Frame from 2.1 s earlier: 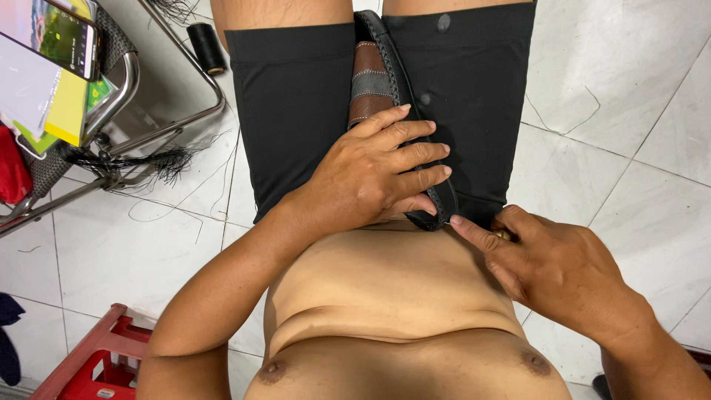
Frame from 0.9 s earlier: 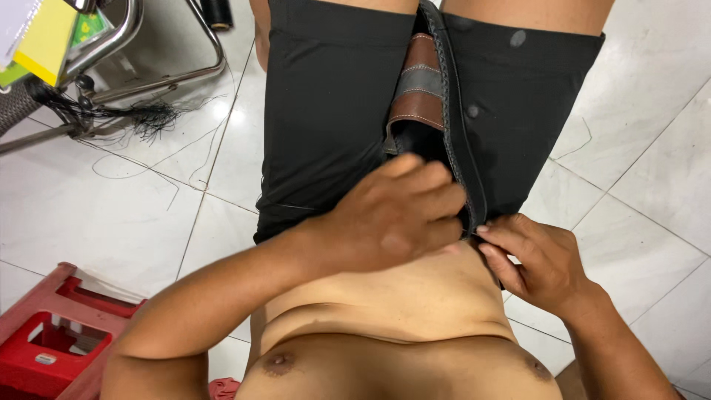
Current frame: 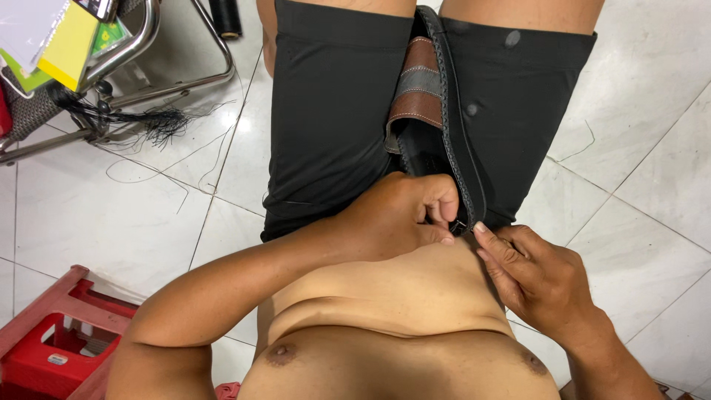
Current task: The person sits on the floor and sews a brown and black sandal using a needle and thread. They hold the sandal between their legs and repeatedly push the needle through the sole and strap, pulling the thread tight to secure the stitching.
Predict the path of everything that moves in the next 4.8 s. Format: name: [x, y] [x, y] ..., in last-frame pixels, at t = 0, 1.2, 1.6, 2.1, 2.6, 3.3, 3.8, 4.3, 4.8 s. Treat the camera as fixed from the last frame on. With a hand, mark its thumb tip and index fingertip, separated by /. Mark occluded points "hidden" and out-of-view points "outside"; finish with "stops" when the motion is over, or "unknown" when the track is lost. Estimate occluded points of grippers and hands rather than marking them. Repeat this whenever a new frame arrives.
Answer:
wooden-handled sewing awl: [500, 239] [555, 291] [508, 260] hidden hidden [509, 266] [501, 252] [520, 239] [523, 237]
black stitching thread: [457, 227] [488, 247] [453, 231] [498, 247] [357, 177] [452, 229] [451, 234] [208, 210] [364, 234]
left hand: [453, 244]/[447, 226] [432, 228]/[454, 244] [437, 258]/[439, 250] [454, 243]/[446, 235] [329, 157]/[316, 115] [442, 249]/[451, 223] [455, 249]/[430, 223] [248, 146]/[204, 145] [466, 198]/[468, 194]
right hand: [486, 254]/[481, 231] [503, 298]/[526, 277] [467, 266]/[476, 264] unknown

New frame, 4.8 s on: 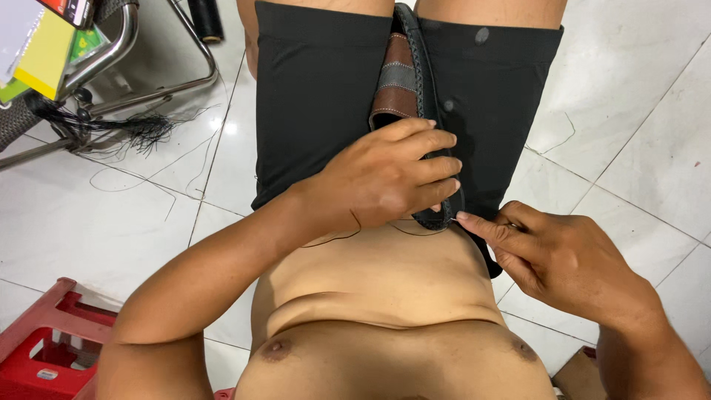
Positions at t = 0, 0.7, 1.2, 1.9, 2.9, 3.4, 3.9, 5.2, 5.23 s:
wooden-handled sewing awl: [509, 226] [494, 219] [495, 222] [524, 238] [530, 261] [632, 245] [645, 228] [501, 232] [501, 232]
black stitching thread: [353, 230] [359, 230] [371, 284] [457, 221] [473, 232] [522, 229] [542, 210] [442, 225] [442, 225]
left hand: [451, 190]/[453, 186] [456, 175]/[431, 200] [427, 244]/[428, 255] [433, 240]/[425, 214] [402, 212]/[411, 213] [433, 231]/[428, 206] [309, 163]/[297, 178] [440, 230]/[414, 199] [440, 230]/[414, 199]
right hand: [502, 247]/[466, 221] [485, 233]/[466, 217] [487, 239]/[465, 218] [530, 265]/[492, 228] [487, 255]/[499, 242] [581, 252]/[586, 236] [681, 197]/[683, 201] [466, 227]/[462, 223] [465, 227]/[462, 223]

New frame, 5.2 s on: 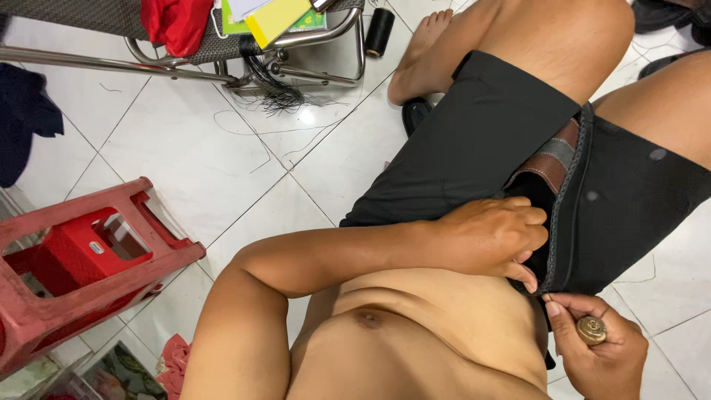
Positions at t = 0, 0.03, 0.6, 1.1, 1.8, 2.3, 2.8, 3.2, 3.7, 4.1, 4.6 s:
brown and black sandal: [553, 198] [553, 198] [545, 201] [552, 209] [587, 208] outside outside outside outside outside outside
wooden-handled sewing awl: [591, 329] [591, 329] [591, 271] [602, 284] [591, 312] outside outside outside outside outside outside
black stitching thread: [540, 294] [540, 294] hidden hidden hidden hidden hidden hidden hidden hidden [597, 253]
left hand: [533, 297]/[519, 259] [532, 298]/[518, 260] [368, 57]/[346, 29] [325, 14]/outside [366, 143]/[359, 125] [451, 211]/[452, 191] [561, 288]/[589, 258] [650, 280]/[690, 257] [556, 278]/[564, 253] [557, 271]/[568, 265] [574, 260]/[580, 264]
right hand: [554, 308]/[552, 303] [554, 307]/[552, 302] [563, 265]/[603, 230] [579, 270]/[603, 243] [574, 296]/[609, 273] [681, 313]/outside outside [699, 290]/outside [670, 257]/outside [694, 267]/outside [698, 258]/outside

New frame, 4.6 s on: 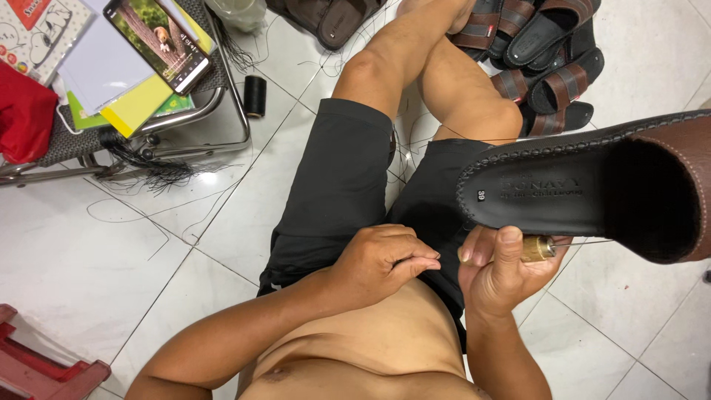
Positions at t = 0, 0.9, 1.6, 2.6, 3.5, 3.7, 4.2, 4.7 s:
brown and black sandal: [617, 187] [678, 233] outside [408, 187] [412, 182] [408, 176] [405, 176] [402, 178]
wooden-handled sewing awl: [537, 248] [581, 270] [590, 272] [445, 251] [455, 265] [449, 264] [454, 264] [458, 270]
black stitching thread: [450, 250] [491, 242] [500, 247] [257, 261] [373, 233] hidden hidden hidden
left hand: [437, 261]/[442, 262] [461, 272]/[461, 277] [451, 282]/[451, 285] [235, 266]/[226, 267] [382, 216]/[388, 195] [418, 242]/[429, 223] [426, 240]/[428, 226] [423, 222]/[416, 233]
right hand: [508, 234]/[548, 222] [563, 246]/[617, 244] [571, 247]/[622, 258] [423, 252]/[439, 222] [462, 284]/[442, 261] [458, 281]/[435, 259] [458, 280]/[430, 257] [457, 286]/[431, 259]

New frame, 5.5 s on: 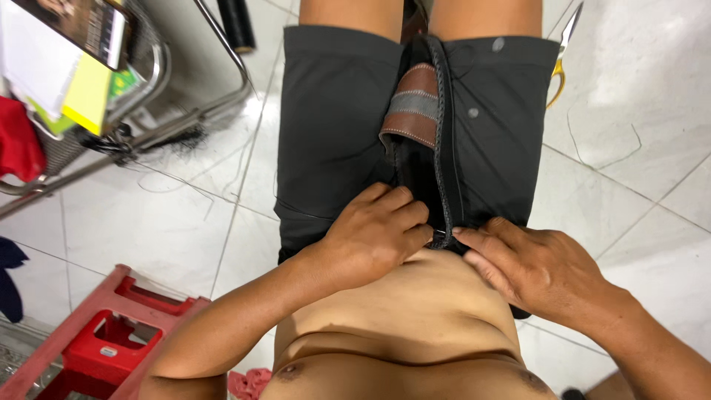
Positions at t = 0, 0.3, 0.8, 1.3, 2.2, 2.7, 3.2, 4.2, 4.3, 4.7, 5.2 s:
wooden-handled sewing awl: [480, 237] [492, 241] [521, 259] [495, 263] [484, 266] hidden hidden [502, 236] [500, 234] [474, 206] [470, 235]
black stitching thread: [438, 236] [444, 234] [461, 241] [458, 252] [500, 234] [521, 225] [498, 228] [452, 234] [452, 235] [434, 236] [409, 238]
left hand: [426, 237]/[422, 241] [436, 238]/[441, 235] [438, 258]/[429, 228] [436, 257]/[435, 220] [423, 264]/[418, 268] [429, 240]/[430, 234] [393, 221]/[390, 171] [440, 250]/[418, 219] [442, 250]/[418, 218] [436, 256]/[410, 231] [424, 269]/[424, 246]
right hand: [474, 264]/[460, 236] [475, 262]/[458, 238] [514, 283]/[481, 244] [491, 278]/[482, 245] [450, 266]/[452, 267] [570, 218]/[573, 215] unknown

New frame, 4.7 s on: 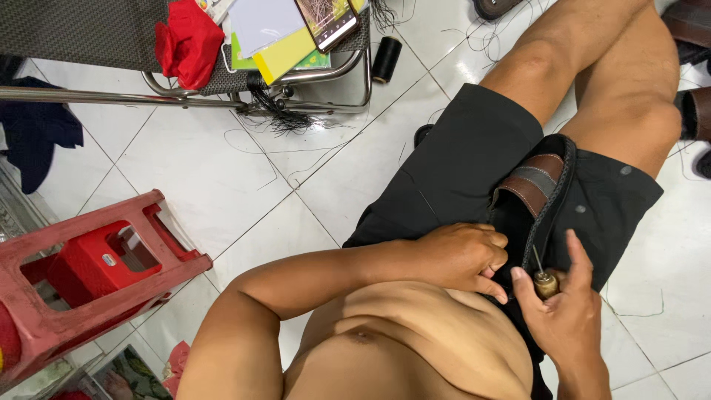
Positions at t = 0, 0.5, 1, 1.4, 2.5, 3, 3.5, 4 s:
brown and black sandal: [533, 213] [535, 221] [539, 213] [539, 213] [548, 208] [537, 212] stops
wooden-handled sewing awl: [545, 284] [535, 306] [605, 341] [566, 321] [561, 315] [559, 319] [556, 322] [554, 326]
black stitching thread: [506, 291] [494, 281] [479, 268] [411, 240] hidden hidden hidden hidden
left hand: [501, 310]/[483, 279] [492, 315]/[494, 296] [452, 268]/[447, 275] [355, 168]/[355, 146] [543, 272]/[539, 274] [506, 308]/[510, 311] [502, 306]/[504, 290] [506, 322]/[557, 265]
right hand: [520, 283]/[570, 242] [517, 298]/[545, 267] [611, 359]/[598, 315] [564, 342]/[539, 305] [538, 322]/[534, 298] [533, 322]/[533, 300] [532, 324]/[530, 300] [551, 334]/[553, 297]

